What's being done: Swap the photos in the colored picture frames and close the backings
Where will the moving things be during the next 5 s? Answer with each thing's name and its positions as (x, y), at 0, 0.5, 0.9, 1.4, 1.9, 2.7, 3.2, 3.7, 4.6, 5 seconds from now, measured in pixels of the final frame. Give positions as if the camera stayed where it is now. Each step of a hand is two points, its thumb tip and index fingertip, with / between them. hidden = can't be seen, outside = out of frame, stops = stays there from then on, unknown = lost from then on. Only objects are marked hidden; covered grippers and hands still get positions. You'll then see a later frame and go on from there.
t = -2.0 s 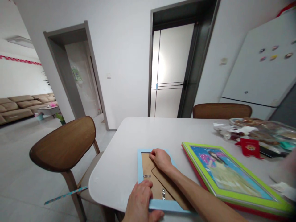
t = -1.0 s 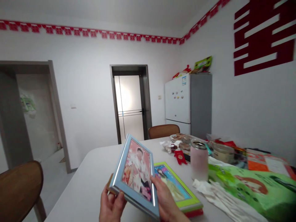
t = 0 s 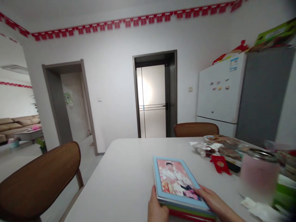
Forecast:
light blue picture frame: (177, 181) (132, 161) (126, 168) (126, 168) (126, 168) (138, 204) outside outside outside outside
lime green picture frame: (178, 195) (136, 179) (134, 166) stops
red picture frame: (185, 214) (138, 183) (128, 187) stops
pink photo of man in white: (176, 180) (133, 160) (129, 162) (129, 162) (129, 162) (145, 203) hidden hidden hidden hidden
right hand: (193, 186)/(187, 187) (144, 161)/(144, 160) (136, 154)/(143, 137) (138, 159)/(137, 147) (141, 153)/(139, 173) (157, 194)/(156, 178) outside/(158, 204) (164, 221)/(158, 205) outside (139, 199)/(138, 199)

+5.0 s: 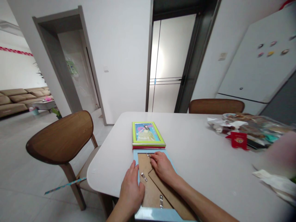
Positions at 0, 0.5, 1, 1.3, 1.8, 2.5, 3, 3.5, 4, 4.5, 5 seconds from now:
light blue picture frame: (160, 181) (161, 181) (157, 181) (158, 180) (159, 181) (171, 182) stops
brown backing board with stand: (160, 182) (160, 183) (157, 179) (157, 179) (122, 177) (114, 175) stops
pink photo of man in white: hidden hidden hidden hidden (158, 180) (165, 175) (139, 175) (139, 178) (137, 160) (177, 180) (172, 180)
left hand: (138, 184)/(138, 166) (140, 178)/(140, 162) (140, 178)/(139, 162) (143, 173)/(140, 162) (111, 166)/(112, 167) (188, 212)/(175, 173) (126, 184)/(125, 173) (128, 195)/(129, 179) (135, 184)/(137, 169) (157, 188)/(151, 170) (164, 209)/(168, 194)
right hand: (150, 159)/(148, 159) (156, 174)/(149, 169) (160, 192)/(156, 180) (163, 183)/(156, 172) (171, 169)/(169, 159) (179, 167)/(179, 150) (188, 170)/(185, 160) (186, 172)/(185, 161) (173, 177)/(167, 167) (186, 169)/(178, 160) (180, 168)/(176, 165)

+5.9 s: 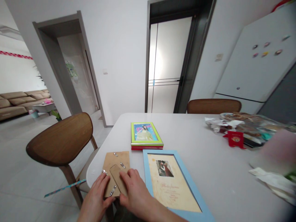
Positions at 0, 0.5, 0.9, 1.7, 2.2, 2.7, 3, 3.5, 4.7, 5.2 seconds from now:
light blue picture frame: (170, 181) (170, 181) (169, 180) (169, 179) (169, 179) (168, 180) (167, 179) (169, 182) (208, 160) (210, 164)
brown backing board with stand: (117, 174) (169, 180) (171, 178) (170, 177) (172, 176) (169, 178) (168, 176) (169, 180) hidden hidden
pink photo of man in white: (170, 181) hidden hidden hidden hidden hidden hidden hidden (207, 159) (210, 163)
left hand: (110, 194)/(110, 177) (165, 213)/(161, 185) (170, 212)/(165, 192) outside/(164, 192) (171, 221)/(164, 193) outside/(162, 193) outside/(163, 194) outside/(162, 202) (201, 177)/(185, 153) (201, 188)/(200, 174)
right hand: (124, 196)/(120, 175) (189, 203)/(178, 185) (188, 196)/(178, 183) (185, 176)/(177, 173) (186, 215)/(171, 205) (159, 177)/(154, 178) (158, 185)/(153, 182) (159, 155)/(159, 158) (221, 163)/(221, 155) (228, 164)/(226, 159)

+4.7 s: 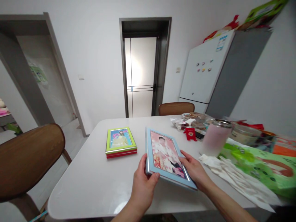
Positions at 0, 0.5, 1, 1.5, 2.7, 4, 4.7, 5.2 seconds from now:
light blue picture frame: (167, 157) (172, 159) (172, 163) stops
lime green picture frame: (121, 139) (121, 139) (119, 140) (120, 156) (128, 190) (128, 188) (125, 188) (124, 188)
brown backing board with stand: hidden hidden hidden hidden (121, 189) (124, 187) (118, 187) (114, 186)
pink photo of man in white: (167, 156) (172, 159) (172, 162) stops
blue photo of woman in gown: (121, 139) (121, 139) (120, 139) (120, 154) hidden hidden hidden hidden
left hand: (159, 173)/(149, 154) (165, 183)/(164, 170) (116, 156)/(115, 153) (110, 164)/(112, 160) (114, 197)/(113, 178) (108, 193)/(109, 174) stops
right hand: (178, 157)/(179, 150) (185, 156)/(184, 153) (130, 153)/(128, 145) (120, 175)/(119, 165) (143, 184)/(139, 171) (121, 164)/(121, 164) (111, 186)/(112, 183) (130, 209)/(123, 208)

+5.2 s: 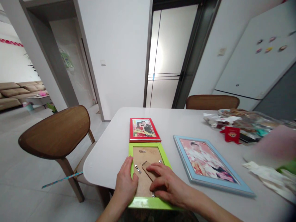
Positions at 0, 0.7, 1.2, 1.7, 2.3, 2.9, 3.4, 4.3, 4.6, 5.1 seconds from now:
lime green picture frame: (151, 174) (152, 174) (155, 175) (155, 174) (162, 173) stops
brown backing board with stand: (150, 171) (151, 174) (139, 167) (112, 168) (110, 169) stops
blue photo of woman in gown: hidden hidden hidden (154, 172) (158, 167) (133, 168) (136, 171) (140, 153) (163, 168) (163, 171)
left hand: (133, 174)/(132, 157) (133, 173)/(132, 157) (129, 159)/(131, 161) (104, 162)/(104, 163) (178, 199)/(171, 167) (119, 181)/(120, 170) (124, 185)/(123, 171) (138, 167)/(138, 156) (145, 169)/(141, 157) (152, 197)/(154, 178)
right hand: (158, 194)/(151, 191) (157, 182)/(153, 171) (154, 171)/(151, 161) (169, 167)/(166, 154) (173, 163)/(173, 145) (179, 164)/(177, 153) (177, 167)/(174, 161) (153, 158)/(149, 156) (174, 159)/(168, 152) (171, 158)/(163, 157)

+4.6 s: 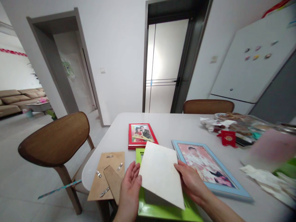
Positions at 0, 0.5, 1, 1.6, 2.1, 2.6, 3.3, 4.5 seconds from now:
lime green picture frame: (162, 182) (162, 182) (162, 182) (162, 182) (162, 182) (160, 177) stops
brown backing board with stand: (109, 175) (109, 175) (109, 175) (114, 174) (161, 177) (161, 175) (159, 175) (157, 176)
left hand: (143, 175)/(139, 163) (150, 205)/(153, 185) (131, 203)/(134, 180) (110, 194)/(110, 177) (157, 205)/(155, 183) outside/(155, 192) outside/(154, 198) outside/(153, 204)
right hand: (171, 164)/(165, 158) (168, 164)/(161, 162) (163, 165)/(163, 158) (129, 196)/(123, 172) (183, 202)/(171, 185) (174, 178)/(166, 171) (171, 197)/(159, 190) (151, 163)/(148, 162)

